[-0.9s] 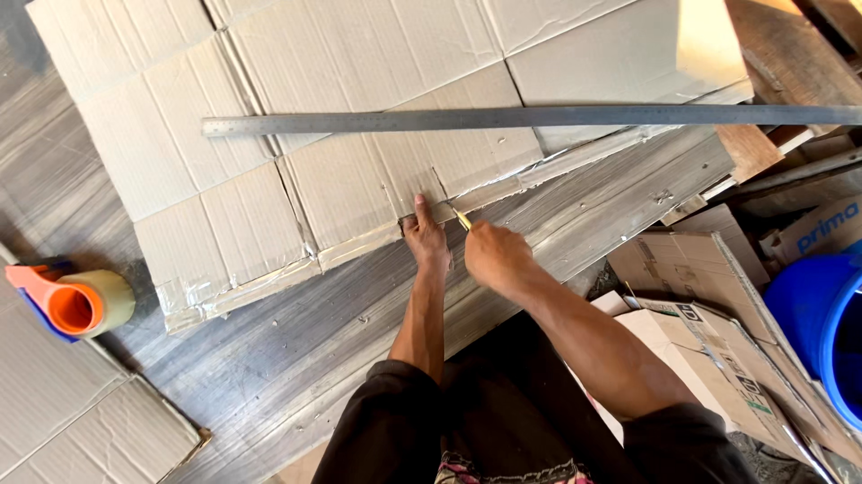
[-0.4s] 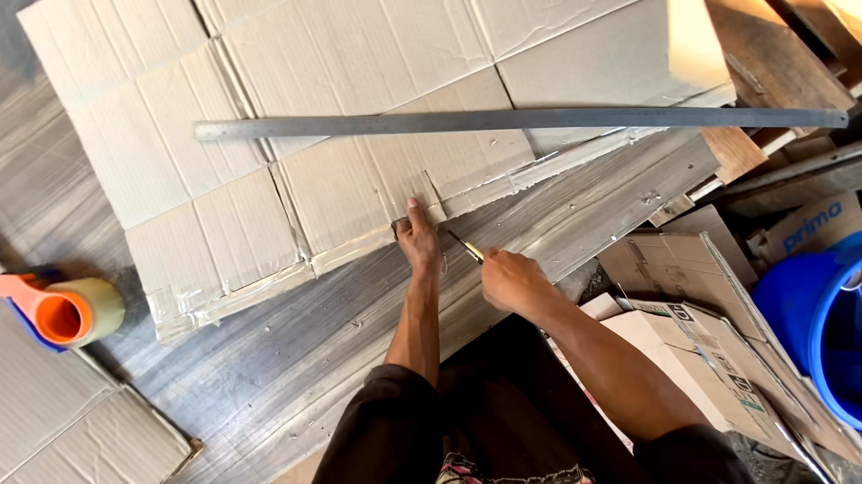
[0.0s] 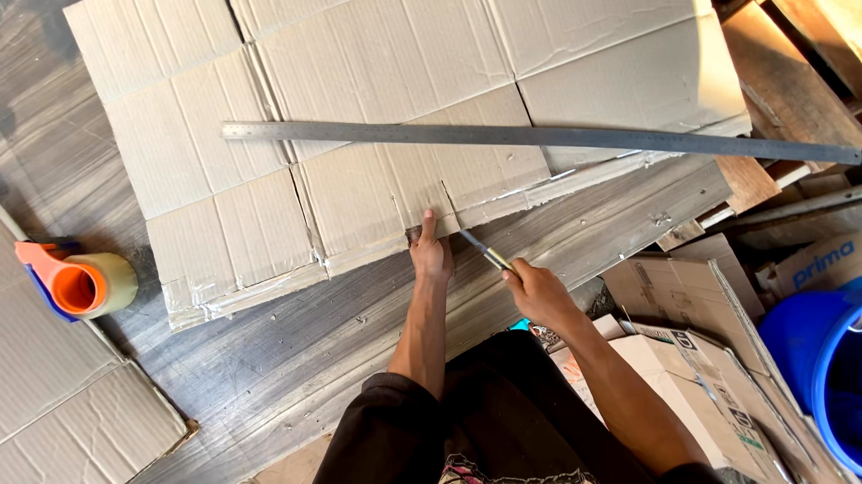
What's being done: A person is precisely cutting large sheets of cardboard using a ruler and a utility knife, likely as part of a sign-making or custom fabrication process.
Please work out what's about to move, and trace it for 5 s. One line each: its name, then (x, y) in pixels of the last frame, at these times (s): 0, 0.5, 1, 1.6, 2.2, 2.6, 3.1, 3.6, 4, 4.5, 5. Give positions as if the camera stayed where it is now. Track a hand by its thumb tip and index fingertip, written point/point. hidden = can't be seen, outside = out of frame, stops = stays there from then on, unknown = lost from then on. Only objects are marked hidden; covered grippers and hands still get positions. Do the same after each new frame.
long steel ruler: (541, 136) (541, 136) (504, 144) (397, 200) (190, 311) (70, 412) (92, 409) (59, 305) stops
yellow and black utility knife: (502, 263) (495, 255) (493, 267) (493, 267) (493, 267) (493, 267) (493, 267) (493, 267) (491, 247) (491, 203) (512, 209)
large creased cardboard sheet with taped edge: (384, 74) (383, 70) (355, 60) (351, 67) (351, 67) (351, 67) (351, 67) (351, 67) (345, 61) (351, 58) (376, 26)
left hand: (431, 207)/(432, 212) (436, 208)/(432, 216) (384, 215)/(377, 212) (409, 236)/(414, 243) (187, 308)/(212, 312) (104, 401)/(121, 408) (149, 407)/(118, 416) (355, 244)/(360, 240) (386, 204)/(380, 218) (373, 196)/(367, 225) (413, 207)/(401, 193)
right hand: (506, 276)/(514, 284) (495, 265)/(512, 265) (527, 185)/(541, 144) (432, 227)/(450, 215) (174, 296)/(169, 293) (105, 444)/(101, 404) (140, 458)/(148, 407) (427, 262)/(425, 221) (488, 256)/(485, 244) (486, 215)/(486, 202) (484, 199)/(518, 152)

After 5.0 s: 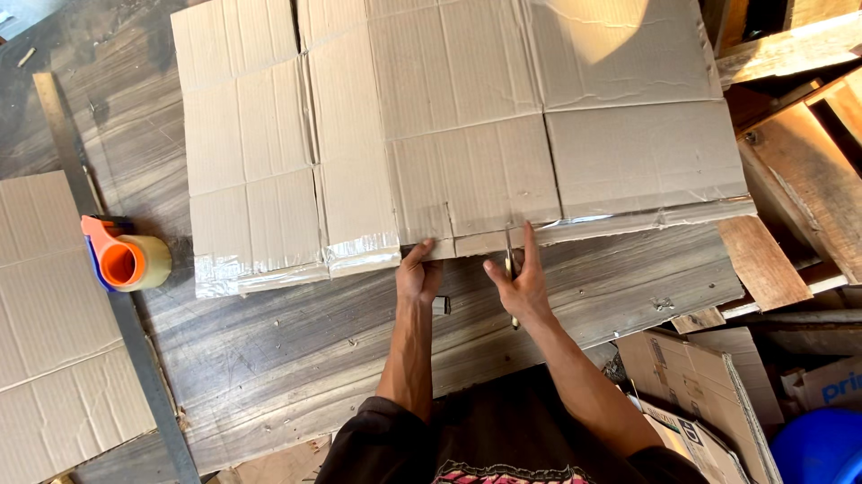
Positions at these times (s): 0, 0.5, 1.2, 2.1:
yellow and black utility knife: (512, 276) (509, 267) (455, 224) (448, 251)
large creased cardboard sheet with taped edge: (424, 83) (431, 90) (420, 96) (402, 99)
left hand: (431, 247)/(423, 232) (433, 237)/(434, 231) (413, 229)/(415, 243) (399, 256)/(401, 249)
right hand: (490, 259)/(531, 220) (486, 246)/(516, 214) (437, 271)/(459, 210) (463, 260)/(447, 234)

